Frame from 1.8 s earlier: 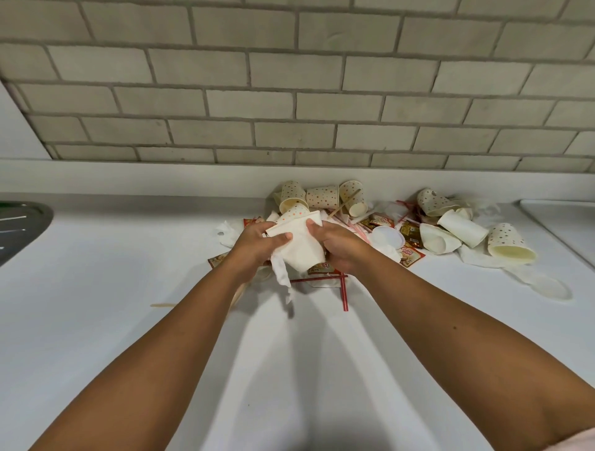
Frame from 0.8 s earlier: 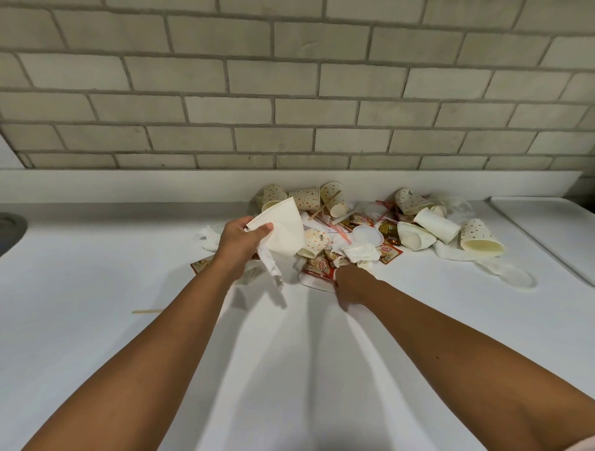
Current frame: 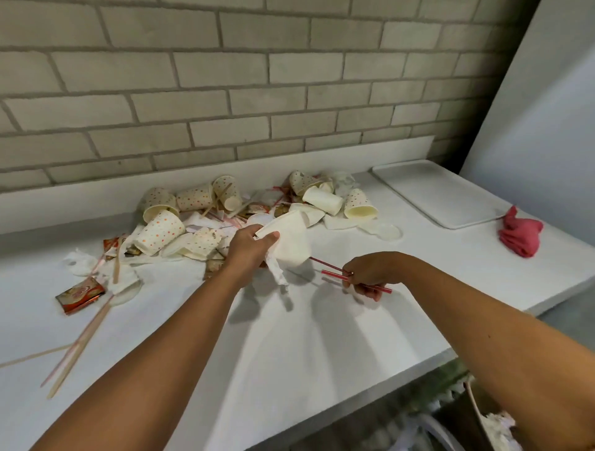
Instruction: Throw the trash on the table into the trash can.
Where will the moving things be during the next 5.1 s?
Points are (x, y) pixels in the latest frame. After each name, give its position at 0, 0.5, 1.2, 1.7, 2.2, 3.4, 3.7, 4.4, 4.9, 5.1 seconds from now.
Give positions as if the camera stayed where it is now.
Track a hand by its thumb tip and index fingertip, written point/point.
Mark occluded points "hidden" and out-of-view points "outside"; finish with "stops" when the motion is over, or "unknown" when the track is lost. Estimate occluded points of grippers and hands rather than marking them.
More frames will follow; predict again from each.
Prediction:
flattened white paper cup: (289, 238) (482, 297) (551, 368) (555, 398) hidden hidden hidden hidden hidden hidden
torn white tissue: (276, 270) (461, 333) (526, 396) (516, 406) (523, 411) hidden hidden hidden hidden hidden
pair of red straws: (346, 276) (540, 330) (581, 428) (549, 436) hidden hidden hidden hidden hidden hidden
crumpled white napkin: (118, 276) (118, 276) (118, 276) (118, 276) (118, 276) (118, 276) (118, 276) (116, 268) (163, 257) (159, 254)
left hand: (276, 233)/(271, 230) (466, 283)/(466, 292) (542, 352)/(532, 346) (532, 373)/(516, 365) (548, 413)/(512, 378) (328, 270)/(327, 261) (220, 282)/(222, 273) (135, 282)/(129, 273) (137, 250)/(145, 244) (126, 244)/(135, 238)
right hand: (353, 281)/(349, 289) (521, 330)/(538, 348) (577, 419)/(573, 419) (574, 399)/(578, 395) (572, 408)/(569, 414) (356, 298)/(352, 292) (270, 301)/(267, 296) (182, 295)/(183, 291) (157, 278)/(148, 247) (156, 265)/(152, 250)

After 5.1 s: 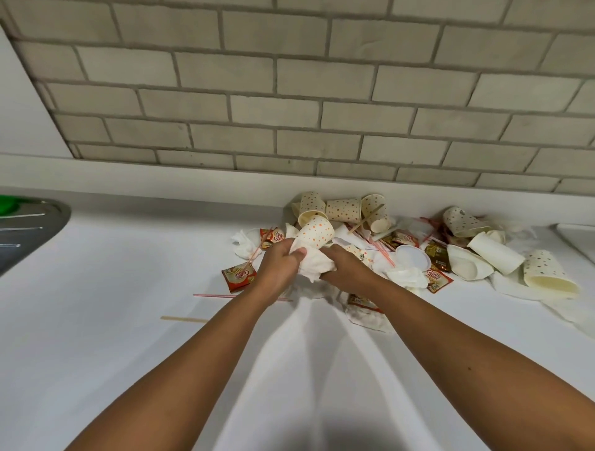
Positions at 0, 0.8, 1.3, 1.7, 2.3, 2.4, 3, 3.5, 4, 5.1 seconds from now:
crumpled white napkin: (314, 261) (242, 254) (178, 306) (203, 305) (230, 265) (237, 259) (252, 256) (231, 275) (225, 278) (541, 360)
bunch of wooden stirrers and straw: (226, 296) (226, 296) (226, 329) (224, 320) (265, 319) (272, 320) (301, 278) (270, 315) (273, 330) outside
red coffee sachet: (239, 276) (239, 276) (239, 276) (239, 276) (239, 276) (239, 276) (248, 291) (239, 295) (239, 308) (572, 358)
thin pink straw: (256, 250) (256, 250) (256, 250) (256, 250) (256, 250) (255, 252) (267, 224) (249, 258) (260, 267) (584, 312)
left hand: (302, 247)/(307, 243) (239, 239)/(242, 238) (186, 320)/(185, 308) (215, 321)/(208, 318) (236, 270)/(233, 268) (244, 263)/(238, 263) (252, 265)/(247, 257) (249, 295)/(231, 276) (243, 309)/(231, 300) outside
right hand: (315, 274)/(312, 256) (294, 277)/(299, 284) (235, 331)/(244, 304) (234, 320)/(234, 316) (284, 323)/(281, 312) (290, 322)/(287, 310) (316, 286)/(311, 279) (278, 325)/(286, 319) (301, 342)/(297, 338) outside

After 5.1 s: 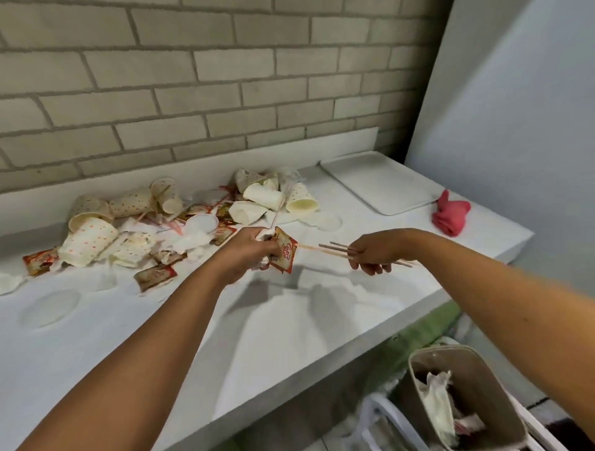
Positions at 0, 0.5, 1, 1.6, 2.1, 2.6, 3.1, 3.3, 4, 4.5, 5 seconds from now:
crumpled white napkin: (264, 260) (441, 307) (440, 371) (459, 381) (447, 388) (441, 393) (441, 393) (441, 393) hidden hidden hidden
bunch of wooden stirrers and straw: (346, 252) (531, 345) (483, 403) (483, 403) (483, 403) (483, 403) (483, 403) (483, 403) hidden hidden hidden
red coffee sachet: (283, 250) (454, 325) (437, 396) (454, 439) (454, 439) (454, 439) (454, 439) hidden hidden hidden hidden
thin pink straw: (276, 217) (484, 270) (473, 338) (504, 381) (502, 397) hidden hidden hidden hidden hidden hidden
white napkin with red sachet: (156, 282) (156, 282) (156, 282) (156, 282) (156, 282) (156, 282) (156, 282) (156, 282) (156, 282) (143, 279) (114, 242)
left hand: (279, 253)/(282, 247) (460, 325)/(470, 324) (463, 385)/(469, 381) (489, 392)/(491, 399) (475, 388)/(442, 368) (475, 361)/(453, 359) (396, 280)/(393, 282) (328, 274)/(328, 276) (127, 279)/(137, 282) (103, 274)/(110, 275) (93, 230)/(103, 236)
right hand: (355, 259)/(357, 269) (540, 352)/(544, 364) (510, 380)/(508, 384) (495, 367)/(476, 350) (512, 387)/(508, 385) (481, 358)/(467, 352) (415, 300)/(419, 298) (359, 289)/(360, 292) (194, 297)/(174, 280) (151, 279)/(141, 272) (112, 240)/(113, 246)

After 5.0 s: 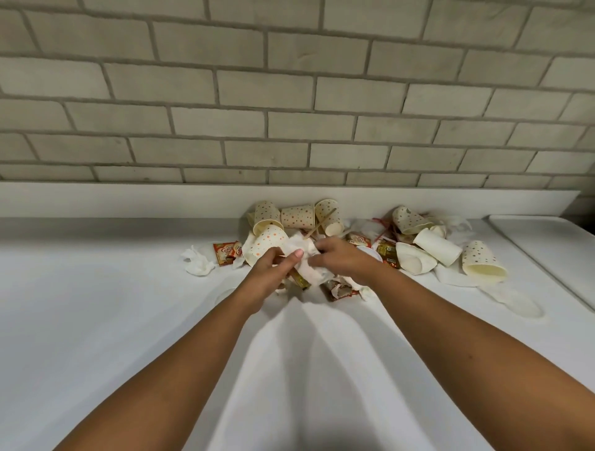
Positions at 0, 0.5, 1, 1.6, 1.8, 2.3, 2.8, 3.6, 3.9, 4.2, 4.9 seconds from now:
white napkin with red sachet: (304, 261) (298, 261) (291, 262) (302, 263) (318, 260) (421, 264) outside outside outside outside outside
gold sachet with crumpled tissue: (344, 288) (344, 288) (330, 285) (367, 264) (380, 256) (455, 278) outside outside outside outside outside
left hand: (299, 249)/(295, 253) (300, 250)/(293, 244) (297, 250)/(289, 244) (307, 251)/(299, 243) (323, 249)/(318, 240) (422, 250)/(423, 235) outside outside outside outside outside
right hand: (309, 261)/(309, 268) (321, 243)/(325, 243) (332, 301)/(339, 281) (368, 254)/(363, 240) (380, 249)/(378, 233) (463, 271)/(453, 254) outside outside outside outside outside

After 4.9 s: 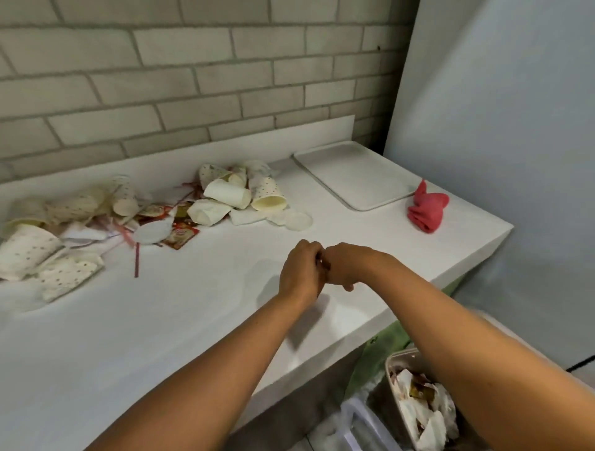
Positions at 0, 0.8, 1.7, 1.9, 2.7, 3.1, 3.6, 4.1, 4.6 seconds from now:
polka-dot paper cup: (25, 251) (25, 251) (37, 243) (40, 241) (59, 211) (63, 219) outside outside outside
polka-dot paper cup: (28, 216) (28, 216) (28, 216) (28, 216) (39, 225) (31, 222) outside outside outside
left hand: (314, 261)/(322, 266) (48, 278)/(53, 258) (35, 262)/(3, 245) (37, 255)/(16, 239) (33, 196)/(5, 209) (22, 200)/outside outside outside outside
right hand: (328, 273)/(331, 278) (85, 264)/(98, 257) (34, 244)/(42, 227) (25, 234)/(46, 216) (75, 201)/(64, 207) (77, 201)/(67, 205) outside outside outside

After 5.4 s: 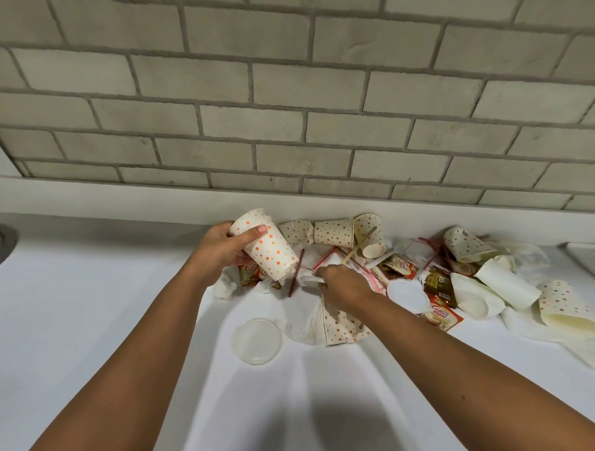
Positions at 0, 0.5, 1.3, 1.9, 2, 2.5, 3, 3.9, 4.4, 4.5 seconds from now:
polka-dot paper cup: (272, 253) (357, 253) outside outside outside outside outside hidden hidden hidden
polka-dot paper cup: (253, 229) (340, 228) outside outside outside outside outside hidden hidden hidden
translucent plastic lid: (313, 280) (420, 288) outside hidden hidden hidden hidden hidden hidden hidden
crushed polka-dot paper cup: (343, 325) (343, 325) (343, 325) (343, 325) (343, 325) (343, 325) (343, 325) (339, 317) (336, 316) (334, 315)
clear plastic wrapper: (302, 327) (302, 327) (302, 327) (302, 327) (302, 327) (302, 327) (302, 327) (289, 310) (282, 300) (256, 305)
left hand: (264, 228)/(257, 230) (345, 236)/(347, 238) outside outside outside outside (586, 437)/(568, 428) (320, 338)/(318, 317) (258, 273)/(260, 284) (237, 266)/(238, 269)
right hand: (324, 281)/(318, 277) (408, 266)/(402, 253) outside outside outside outside outside (347, 326)/(349, 279) (343, 334)/(328, 273) (340, 333)/(326, 282)

